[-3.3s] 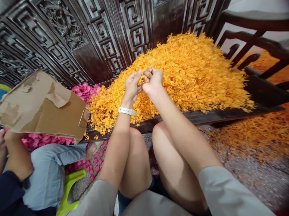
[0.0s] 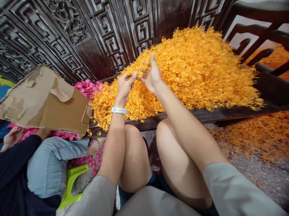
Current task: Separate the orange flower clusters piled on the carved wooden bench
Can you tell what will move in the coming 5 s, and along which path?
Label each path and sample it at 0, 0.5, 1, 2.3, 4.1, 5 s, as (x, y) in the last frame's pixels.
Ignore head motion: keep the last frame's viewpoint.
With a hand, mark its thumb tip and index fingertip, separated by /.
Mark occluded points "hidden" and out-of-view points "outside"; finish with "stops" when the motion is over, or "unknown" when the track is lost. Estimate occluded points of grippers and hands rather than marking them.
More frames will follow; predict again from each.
bunch of orange flower sprigs: (135, 75) (123, 73) (116, 70) (113, 74) hidden (113, 75)
left hand: (136, 68)/(135, 75) (127, 67)/(122, 80) (111, 66)/(118, 77) (108, 67)/(119, 72) unknown
right hand: (152, 48)/(142, 61) (149, 45)/(143, 58) (142, 60)/(142, 58) (125, 61)/(126, 65) (118, 75)/(121, 74) (130, 67)/(132, 65)

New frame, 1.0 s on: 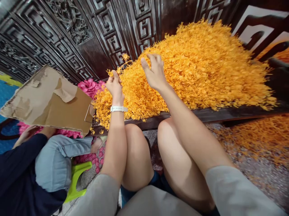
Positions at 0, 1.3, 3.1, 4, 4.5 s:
bunch of orange flower sprigs: (117, 69) (114, 73) hidden (115, 74) (130, 72)
right hand: (143, 58)/(144, 57) (125, 60)/(127, 64) (118, 74)/(122, 74) (131, 66)/(133, 64) (130, 65)/(135, 76)

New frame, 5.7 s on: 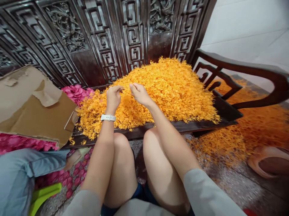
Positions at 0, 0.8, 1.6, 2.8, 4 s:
bunch of orange flower sprigs: (123, 91) (102, 79) (119, 82) (126, 93) (119, 81)
left hand: (122, 89)/(127, 91) (99, 76)/(105, 77) (124, 84)/(117, 74) (126, 87)/(124, 92) unknown

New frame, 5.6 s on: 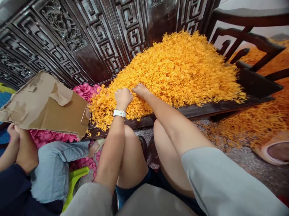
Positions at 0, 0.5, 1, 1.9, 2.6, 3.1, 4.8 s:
bunch of orange flower sprigs: hidden hidden (115, 78) (143, 83) (129, 83) (128, 80) (114, 83)
left hand: (130, 92)/(129, 93) (118, 86)/(122, 86) (112, 74)/(117, 78) (148, 83)/(139, 91) (128, 71)/(132, 81) (124, 73)/(129, 76) unknown
right hand: (138, 91)/(134, 90) (139, 73)/(138, 74) (137, 60)/(133, 69) (146, 55)/(146, 70) (149, 54)/(143, 68) (138, 56)/(131, 67) (114, 85)/(121, 93)

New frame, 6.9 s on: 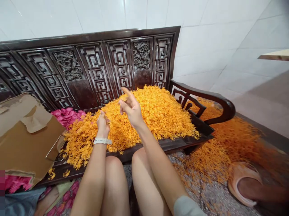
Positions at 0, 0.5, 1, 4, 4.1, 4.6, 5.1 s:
bunch of orange flower sprigs: (106, 118) (117, 112) hidden (97, 122) (96, 117) (103, 113) (97, 110)
left hand: (103, 107)/(106, 113) (114, 107)/(116, 110) unknown
right hand: (117, 106)/(118, 98) (116, 111)/(123, 119) (134, 98)/(128, 106) (121, 108)/(121, 104) (116, 115)/(122, 106) (105, 124)/(113, 120) (111, 130)/(119, 129)

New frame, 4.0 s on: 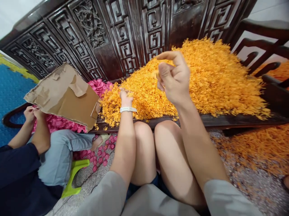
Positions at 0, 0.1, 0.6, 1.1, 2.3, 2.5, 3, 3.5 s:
bunch of orange flower sprigs: (126, 92) (125, 87) (132, 82) (126, 78) (119, 86) (122, 78) (153, 84) hidden
left hand: (121, 82)/(124, 87) (120, 83)/(123, 86) (123, 74)/(131, 80) (114, 75)/(122, 79) (118, 82)/(121, 85) (122, 77)/(127, 79) (139, 66)/(151, 71) (130, 83)/(135, 86)
right hand: (160, 64)/(157, 63) (148, 81)/(154, 70) (135, 92)/(142, 89) (142, 97)/(150, 98) (168, 94)/(156, 106) (156, 76)/(154, 77) (145, 83)/(148, 77) unknown

